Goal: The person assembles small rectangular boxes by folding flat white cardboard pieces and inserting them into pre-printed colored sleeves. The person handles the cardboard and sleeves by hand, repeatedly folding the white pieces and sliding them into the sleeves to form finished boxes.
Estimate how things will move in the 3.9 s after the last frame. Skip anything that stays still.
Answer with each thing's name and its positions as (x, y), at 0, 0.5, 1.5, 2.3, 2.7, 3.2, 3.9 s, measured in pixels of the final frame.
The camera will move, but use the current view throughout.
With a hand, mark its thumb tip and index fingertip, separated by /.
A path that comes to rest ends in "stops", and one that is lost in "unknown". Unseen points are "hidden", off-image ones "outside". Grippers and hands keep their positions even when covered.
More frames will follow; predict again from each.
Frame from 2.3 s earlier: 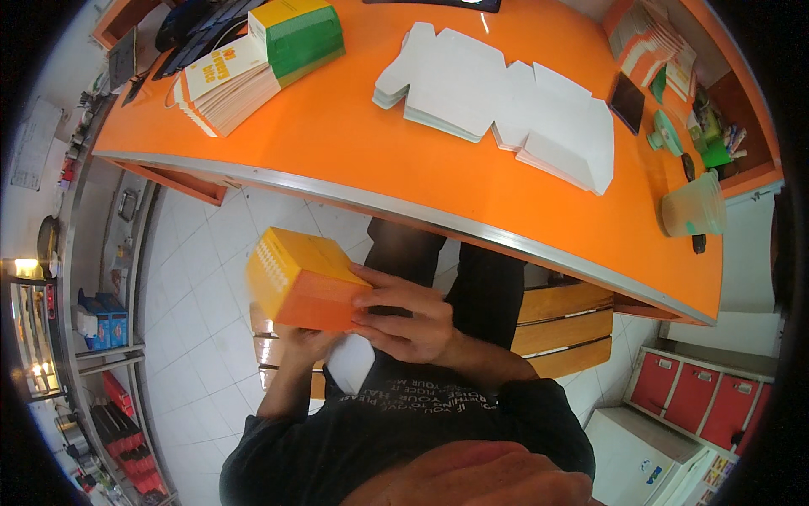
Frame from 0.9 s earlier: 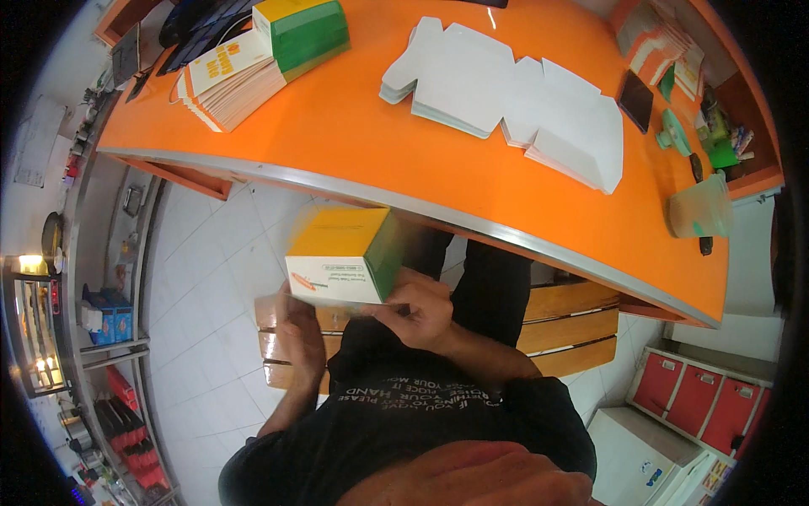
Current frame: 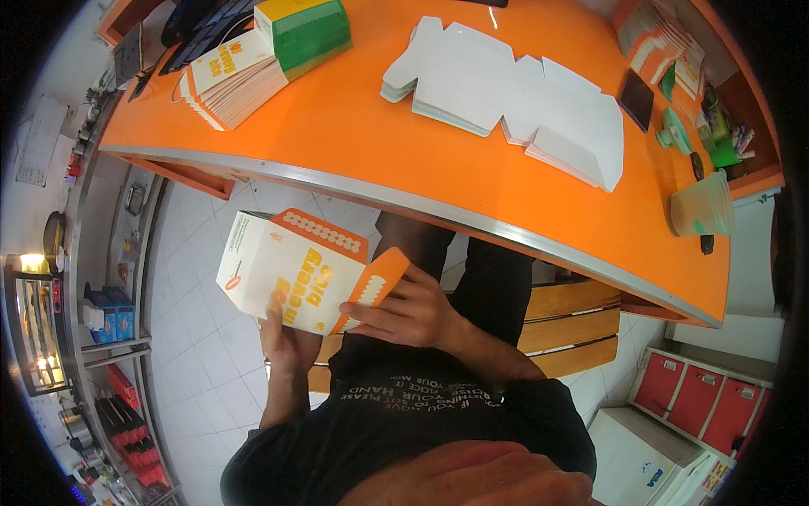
printed yellow, green and orange cardboard box: (301, 272) (320, 308) (311, 279) (360, 277) (357, 271) (352, 287) (370, 302)
left hand: (266, 312)/(283, 267) (320, 338)/(308, 298) (354, 295)/(353, 282) (333, 331)/(346, 282) (334, 314)/(341, 283) (358, 291)/(340, 287) (378, 299)/(364, 291)
right hand: (360, 331)/(349, 304) (371, 333)/(375, 310) (374, 307)/(377, 294) (369, 322)/(373, 297) (371, 319)/(364, 303) (386, 315)/(389, 306) (402, 279)/(405, 267)

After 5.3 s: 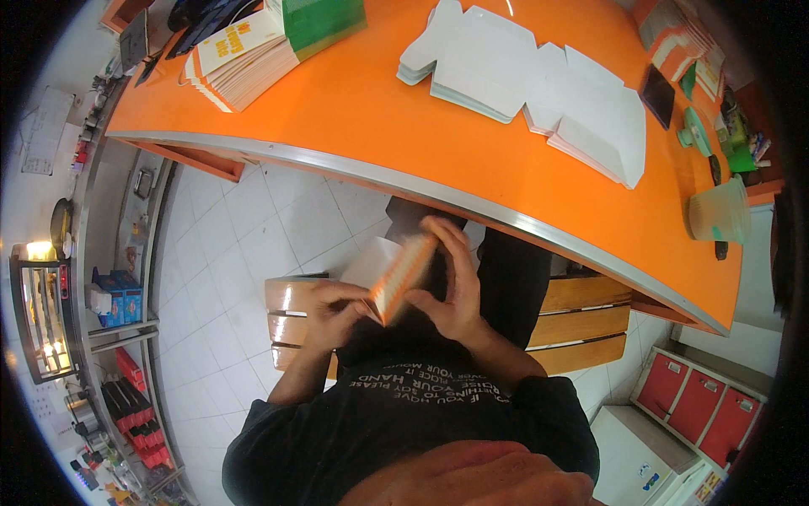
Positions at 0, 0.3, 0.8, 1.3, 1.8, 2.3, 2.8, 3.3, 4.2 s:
printed yellow, green and orange cardboard box: (392, 276) (404, 319) (392, 316) (297, 153) (284, 20) (305, 16) (254, 1) stops
printed yellow, green and orange cardboard box: (528, 83) (528, 83) (528, 83) (528, 83) (528, 83) (528, 83) (535, 73) (555, 89) hidden
left hand: (365, 305)/(368, 293) (372, 326)/(376, 320) (349, 302)/(348, 270) (273, 226)/(231, 199) (204, 57)/(169, 53) (292, 56)/(260, 24) (377, 40)/outside (557, 136)/(571, 84) unknown
right hand: (403, 293)/(419, 238) (414, 302)/(413, 264) (402, 312)/(424, 261) (393, 143)/(570, 31) (294, 19)/outside (527, 58)/outside (579, 111)/(599, 56) (605, 77)/(607, 55) unknown

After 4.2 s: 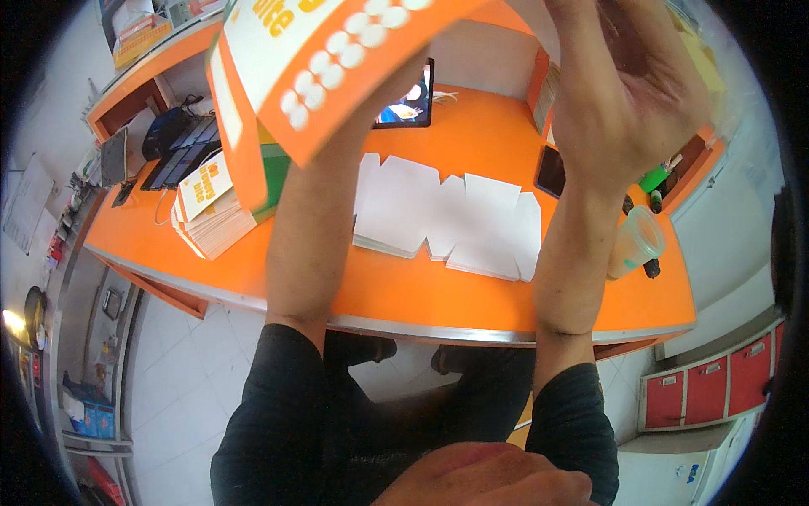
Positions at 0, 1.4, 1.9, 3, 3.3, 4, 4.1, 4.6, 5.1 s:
printed yellow, green and orange cardboard box: (335, 57) hidden hidden hidden hidden (300, 393) (303, 397) (291, 403) (286, 404)
right hand: outside outside (519, 1)/outside unknown

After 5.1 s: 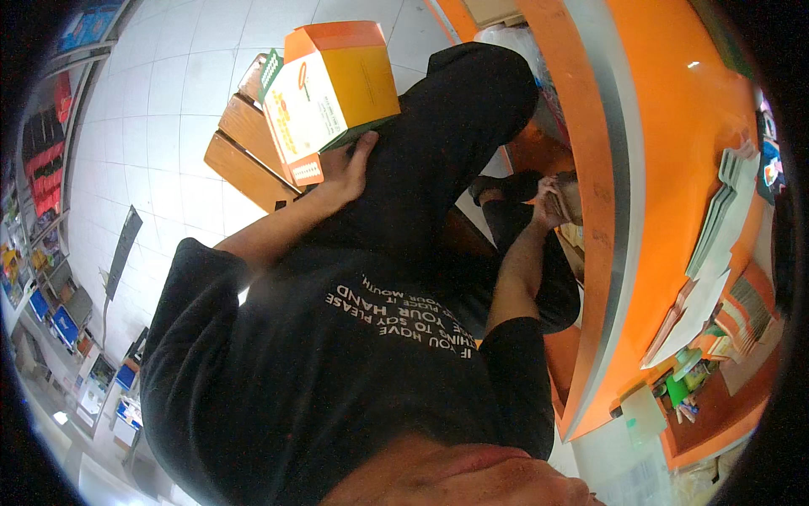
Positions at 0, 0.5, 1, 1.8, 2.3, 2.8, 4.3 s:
printed yellow, green and orange cardboard box: (329, 94) (339, 91) (354, 95) (263, 35) (244, 46) (243, 49) (381, 64)
left hand: (370, 132)/(367, 124) (376, 131)/(375, 126) (384, 129)/(384, 127) (254, 29)/(278, 26) (234, 36)/(257, 30) (232, 38)/(258, 32) (297, 124)/(331, 57)
right hand: (569, 183)/(570, 178) (593, 184)/(591, 179) (596, 160)/(599, 155) (329, 213)/(343, 185) (345, 213)/(363, 192) (397, 211)/(404, 179) (481, 281)/(511, 267)

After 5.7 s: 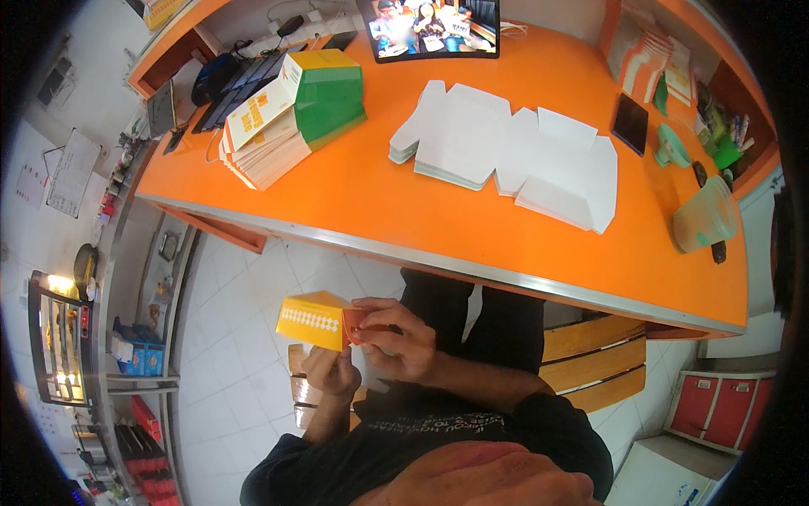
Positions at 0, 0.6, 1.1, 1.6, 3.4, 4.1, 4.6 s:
printed yellow, green and orange cardboard box: (319, 324) (329, 319) (340, 331) (325, 320) (319, 326) (311, 315) (326, 319)
left hand: (342, 336)/(340, 326) (342, 345)/(336, 318) (331, 345)/(336, 346) (319, 346)/(334, 339) (276, 330)/(303, 307) (298, 324)/(303, 308) (329, 344)/(317, 317)
right hand: (360, 343)/(359, 339) (348, 351)/(338, 340) (350, 371)/(331, 331) (360, 373)/(341, 300) (349, 326)/(345, 318) (354, 347)/(336, 320) (361, 333)/(358, 311)

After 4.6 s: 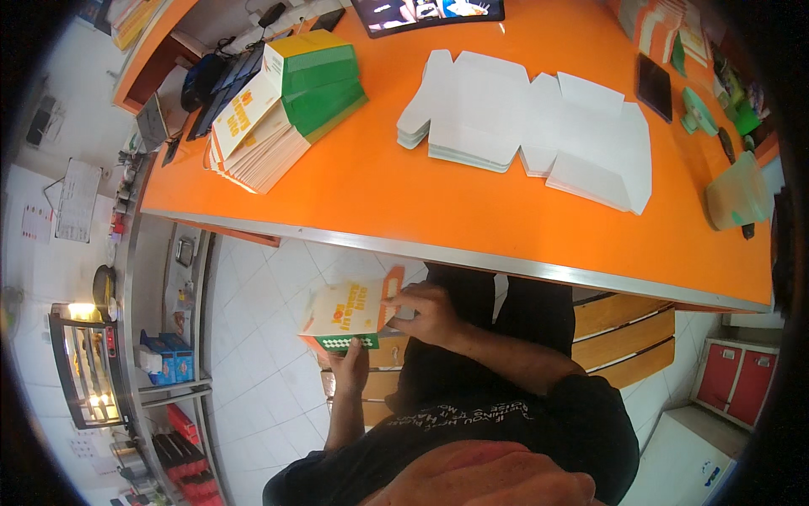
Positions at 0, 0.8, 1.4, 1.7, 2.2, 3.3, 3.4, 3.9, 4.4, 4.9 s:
printed yellow, green and orange cardboard box: (349, 314) (333, 337) (326, 335) (343, 308) (349, 312) (375, 339) (377, 339) (378, 340) (357, 323) (363, 335)
left hand: (355, 338)/(340, 311) (371, 326)/(361, 317) (352, 329)/(349, 318) (311, 324)/(322, 312) (316, 326)/(329, 310) (357, 331)/(353, 330) (358, 332)/(355, 330) (355, 331)/(349, 333) (362, 324)/(361, 316) (367, 328)/(364, 326)
right hand: (386, 324)/(382, 302) (380, 326)/(377, 318) (378, 337)/(371, 323) (384, 323)/(373, 299) (380, 327)/(371, 302) (380, 306)/(381, 298) (380, 303)/(383, 296) (379, 313)/(380, 306) (380, 328)/(376, 319) (381, 328)/(380, 319)

